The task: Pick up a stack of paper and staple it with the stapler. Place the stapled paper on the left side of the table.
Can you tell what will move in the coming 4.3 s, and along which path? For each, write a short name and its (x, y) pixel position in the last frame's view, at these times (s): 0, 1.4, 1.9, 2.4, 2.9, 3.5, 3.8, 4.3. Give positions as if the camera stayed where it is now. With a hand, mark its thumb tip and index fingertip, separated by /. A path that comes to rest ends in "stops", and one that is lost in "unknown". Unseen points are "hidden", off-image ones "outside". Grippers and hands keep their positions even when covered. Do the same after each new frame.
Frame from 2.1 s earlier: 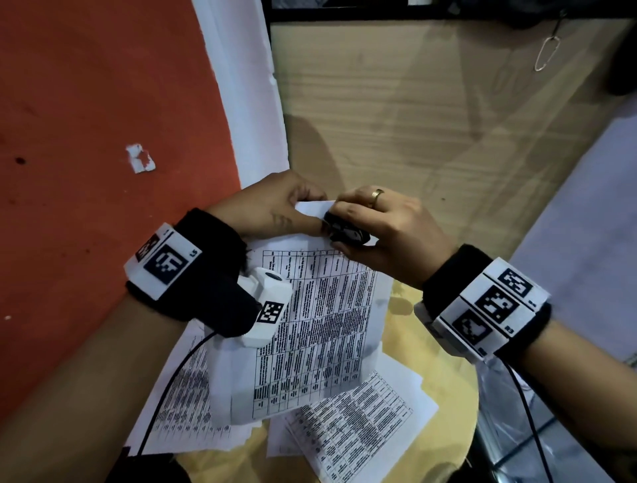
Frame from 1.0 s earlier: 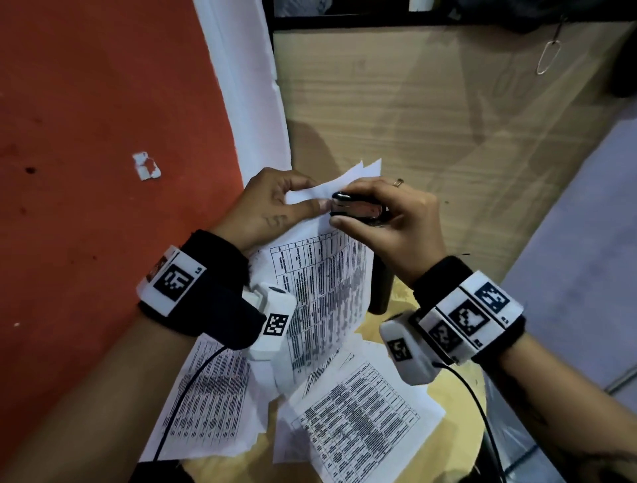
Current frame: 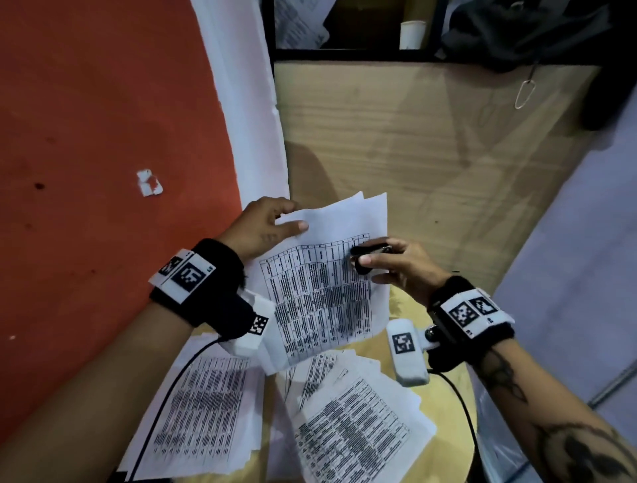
black staple remover: (366, 257) (353, 387) (353, 425) (357, 430) (361, 421) (364, 302) (370, 271) (386, 240)
set of printed sheets: (318, 284) (220, 385) (245, 369) (202, 442) stops
set of printed sheets: (353, 423) (353, 423) (353, 423) (346, 384) (347, 378) (310, 337) (323, 316) (344, 299)
left hand: (311, 226)/(311, 224) (187, 361)/(174, 351) (253, 359)/(244, 338) (338, 402)/(311, 382) (318, 394)/(314, 389) (283, 338)/(286, 320) (300, 278)/(274, 241) (328, 231)/(315, 240)
right hand: (358, 262)/(355, 246) (345, 381)/(350, 386) (340, 431)/(352, 428) (341, 438)/(353, 432) (344, 425)/(353, 421) (350, 320)/(352, 297) (350, 297)/(350, 277) (359, 266)/(362, 243)

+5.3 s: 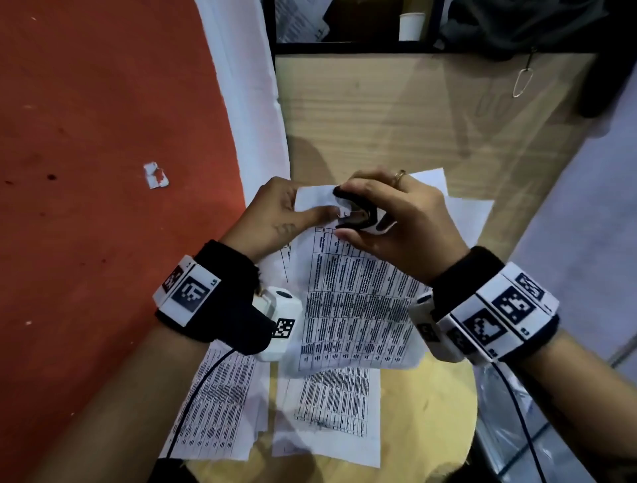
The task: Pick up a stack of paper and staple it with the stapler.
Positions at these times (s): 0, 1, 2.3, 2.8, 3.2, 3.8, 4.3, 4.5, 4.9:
black staple remover: (357, 210) (345, 212) (377, 207) (356, 228) (359, 221) (359, 219) (349, 216) (352, 216) (346, 218)
set of printed sheets: (358, 284) (330, 298) (326, 246) (319, 274) (317, 266) (321, 304) (333, 322) (332, 318) (335, 332)
left hand: (351, 204)/(346, 204) (334, 217)/(339, 207) (325, 193)/(315, 193) (329, 215)/(316, 209) (327, 211)/(314, 186) (335, 211)/(327, 212) (335, 215)/(331, 217) (342, 214)/(333, 216) (348, 223)/(335, 221)
right hand: (337, 228)/(342, 188) (333, 222)/(333, 196) (347, 208)/(364, 200) (341, 248)/(344, 219) (337, 242)/(341, 215) (343, 236)/(346, 203) (340, 229)/(338, 202) (340, 228)/(340, 201) (333, 228)/(340, 204)

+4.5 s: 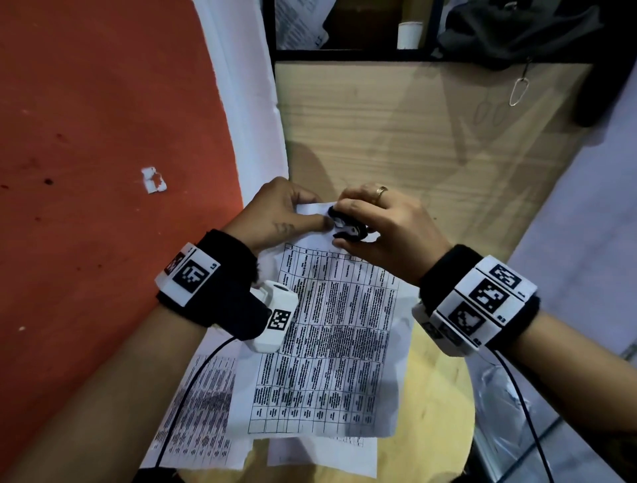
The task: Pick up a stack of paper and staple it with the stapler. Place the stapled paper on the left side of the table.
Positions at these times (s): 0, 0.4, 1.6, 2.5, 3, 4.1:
black staple remover: (348, 224) (342, 226) (362, 210) (374, 253) (390, 241) (353, 420)
set of printed sheets: (326, 329) (332, 343) (339, 313) (314, 275) (330, 258) (216, 380)
left hand: (338, 222)/(330, 224) (344, 231)/(331, 229) (336, 199)/(330, 204) (309, 210)/(302, 212) (255, 219)/(245, 207) (184, 401)/(174, 363)
right hand: (337, 236)/(336, 209) (329, 237)/(336, 212) (336, 212)/(354, 199) (363, 257)/(365, 246) (398, 238)/(384, 230) (341, 425)/(353, 435)

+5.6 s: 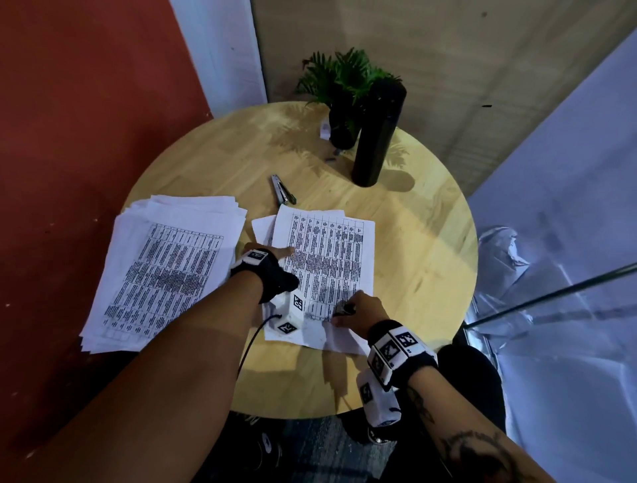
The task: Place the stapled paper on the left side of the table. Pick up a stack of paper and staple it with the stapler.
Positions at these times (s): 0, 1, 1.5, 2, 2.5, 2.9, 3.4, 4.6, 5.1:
black staple remover: (344, 310) (375, 186) (394, 118) outside outside outside hidden hidden outside
set of printed sheets: (320, 274) (302, 222) (320, 203) (316, 173) hidden hidden hidden hidden hidden
left hand: (292, 251)/(255, 249) (262, 214)/(258, 190) (240, 113)/(175, 19) outside unknown
right hand: (333, 318)/(351, 305) (351, 212)/(357, 175) (364, 162)/(353, 100) (362, 72)/outside outside outside unknown

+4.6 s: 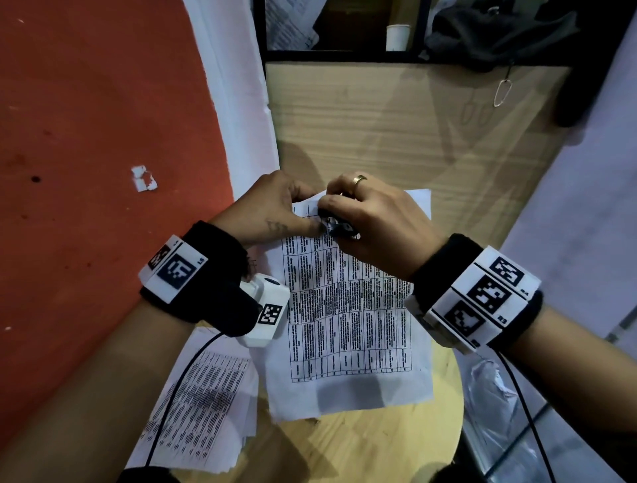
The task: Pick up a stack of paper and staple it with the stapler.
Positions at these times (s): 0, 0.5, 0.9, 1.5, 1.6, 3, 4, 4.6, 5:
black staple remover: (338, 225) (337, 230) (338, 224) (355, 211) (357, 209) (364, 234) (340, 231) (341, 235) (345, 228)
set of printed sheets: (348, 309) (340, 308) (343, 304) (341, 284) (342, 279) (319, 282) (339, 301) (332, 312) (335, 301)
left hand: (328, 229)/(327, 227) (326, 237)/(327, 235) (328, 234)/(330, 228) (336, 216)/(331, 213) (333, 211)/(329, 213) (325, 231)/(317, 229) (337, 223)/(318, 226) (330, 238)/(321, 234) (334, 226)/(328, 222)
right hand: (343, 230)/(331, 214) (333, 234)/(327, 222) (327, 231)/(330, 220) (332, 220)/(342, 200) (333, 217)/(344, 197) (348, 259)/(346, 231) (340, 238)/(328, 217) (335, 236)/(329, 221) (331, 231)/(331, 216)

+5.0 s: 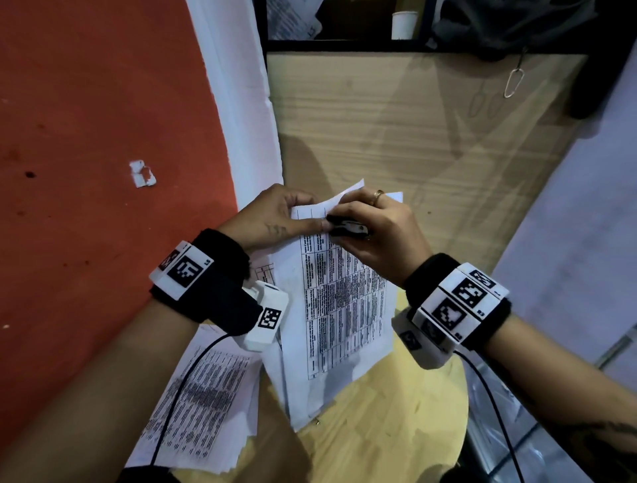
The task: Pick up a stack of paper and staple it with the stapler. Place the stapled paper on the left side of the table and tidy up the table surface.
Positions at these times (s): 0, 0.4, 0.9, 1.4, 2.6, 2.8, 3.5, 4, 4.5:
black staple remover: (347, 227) (358, 218) (376, 250) (366, 262) (363, 322) (366, 358) (355, 380) (330, 348) (337, 360)
set of printed sheets: (336, 304) (335, 292) (321, 278) (321, 281) (215, 316) (200, 369) (200, 378) (206, 376) (206, 376)
left hand: (336, 225)/(329, 221) (339, 218)/(334, 216) (326, 222)/(317, 223) (303, 235)/(305, 230) (168, 310)/(163, 300) (169, 369)/(152, 345) (236, 416)/(220, 384) (238, 417)/(222, 386) (326, 408)/(318, 377)
right hand: (332, 230)/(333, 215) (333, 232)/(340, 206) (354, 258)/(360, 246) (358, 273)/(357, 254) (354, 309)/(360, 310) (364, 340)/(357, 351) (346, 378)/(355, 385) (328, 356)/(334, 336) (520, 412)/(514, 411)

